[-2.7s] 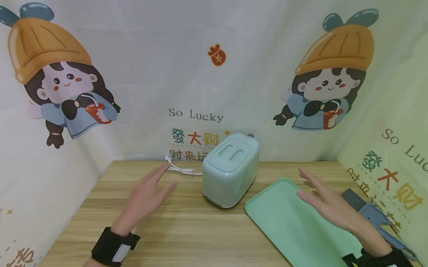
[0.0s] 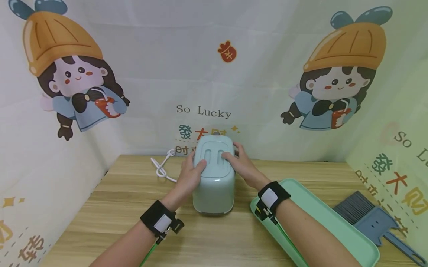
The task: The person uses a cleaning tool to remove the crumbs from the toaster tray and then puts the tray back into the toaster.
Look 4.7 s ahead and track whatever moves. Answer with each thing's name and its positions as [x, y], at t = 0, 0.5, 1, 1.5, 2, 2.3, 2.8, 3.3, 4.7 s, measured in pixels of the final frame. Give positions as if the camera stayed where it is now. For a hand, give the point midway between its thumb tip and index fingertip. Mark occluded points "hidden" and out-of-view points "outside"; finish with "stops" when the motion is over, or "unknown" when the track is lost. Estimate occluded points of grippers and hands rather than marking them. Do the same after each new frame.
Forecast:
metal crumb tray: hidden hidden hidden [210, 215] [210, 215] [209, 216] [207, 218] [208, 219] [209, 226]
left hand: [195, 153] [195, 151] [205, 152] stops
right hand: [222, 146] [233, 152] [230, 199] [217, 205] [217, 204] [216, 205] [214, 208] [215, 207] [211, 222]

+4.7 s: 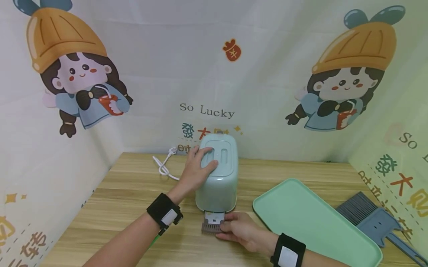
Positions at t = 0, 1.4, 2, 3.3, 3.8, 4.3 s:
metal crumb tray: [213, 221] [214, 226] [214, 228] [215, 233] [214, 236] [219, 238]
right hand: [215, 217] [216, 230] [216, 234] [217, 246] [217, 251] [225, 254]

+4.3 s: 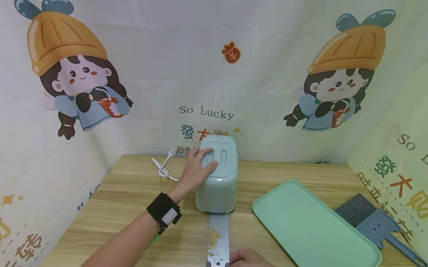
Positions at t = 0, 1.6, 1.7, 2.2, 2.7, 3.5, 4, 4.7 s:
metal crumb tray: [219, 240] [256, 200] [256, 199] [251, 195] [252, 197] stops
right hand: [225, 256] [252, 212] [251, 211] [245, 208] [246, 209] [313, 200] [329, 212] [322, 212]

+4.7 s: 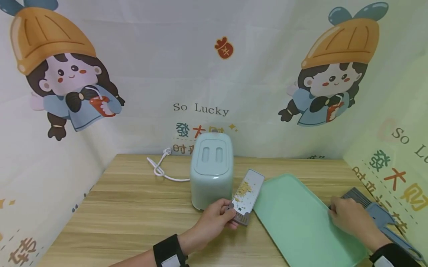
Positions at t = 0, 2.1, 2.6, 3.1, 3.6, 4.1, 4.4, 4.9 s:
metal crumb tray: [247, 195] [247, 195] [246, 196] [246, 196] [249, 195] [250, 203] [244, 216] [242, 220]
green plastic tray: [306, 222] [284, 218] stops
blue hand brush: [376, 215] [376, 215] [367, 206] [363, 203] [350, 183] [290, 180] [275, 189] [271, 194]
left hand: [229, 203] [228, 202] [227, 203] [227, 203] [229, 200] [235, 201] [237, 202] [237, 205]

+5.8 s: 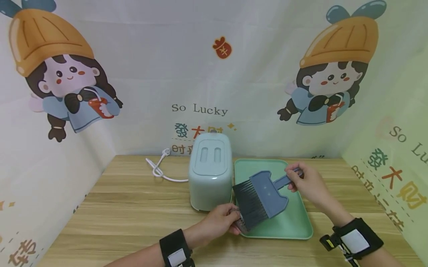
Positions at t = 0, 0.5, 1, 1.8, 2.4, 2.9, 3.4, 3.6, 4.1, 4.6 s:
metal crumb tray: [241, 223] [250, 216] [241, 227] [249, 217] [249, 216] [252, 214] [248, 216] [252, 213] stops
blue hand brush: [268, 195] [279, 190] [267, 195] [278, 189] [278, 192] [284, 185] [277, 192] [285, 190] [291, 177] [289, 181]
right hand: [277, 168] [287, 165] [275, 169] [285, 164] [285, 167] [292, 161] [284, 165] [291, 165] [301, 157] [300, 162]

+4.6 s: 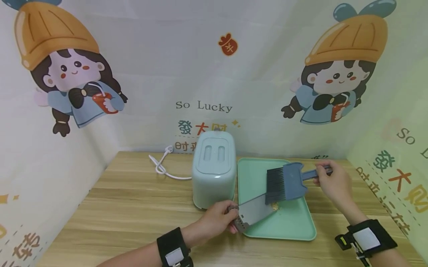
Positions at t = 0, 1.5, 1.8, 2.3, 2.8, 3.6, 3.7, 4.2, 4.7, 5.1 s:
blue hand brush: [293, 182] [293, 180] [295, 186] [299, 180] [299, 185] [295, 186] [300, 189] [297, 180] [299, 191] [308, 186]
right hand: [305, 163] [307, 162] [307, 167] [311, 161] [309, 165] [305, 164] [309, 166] [310, 161] [310, 169] [317, 165]

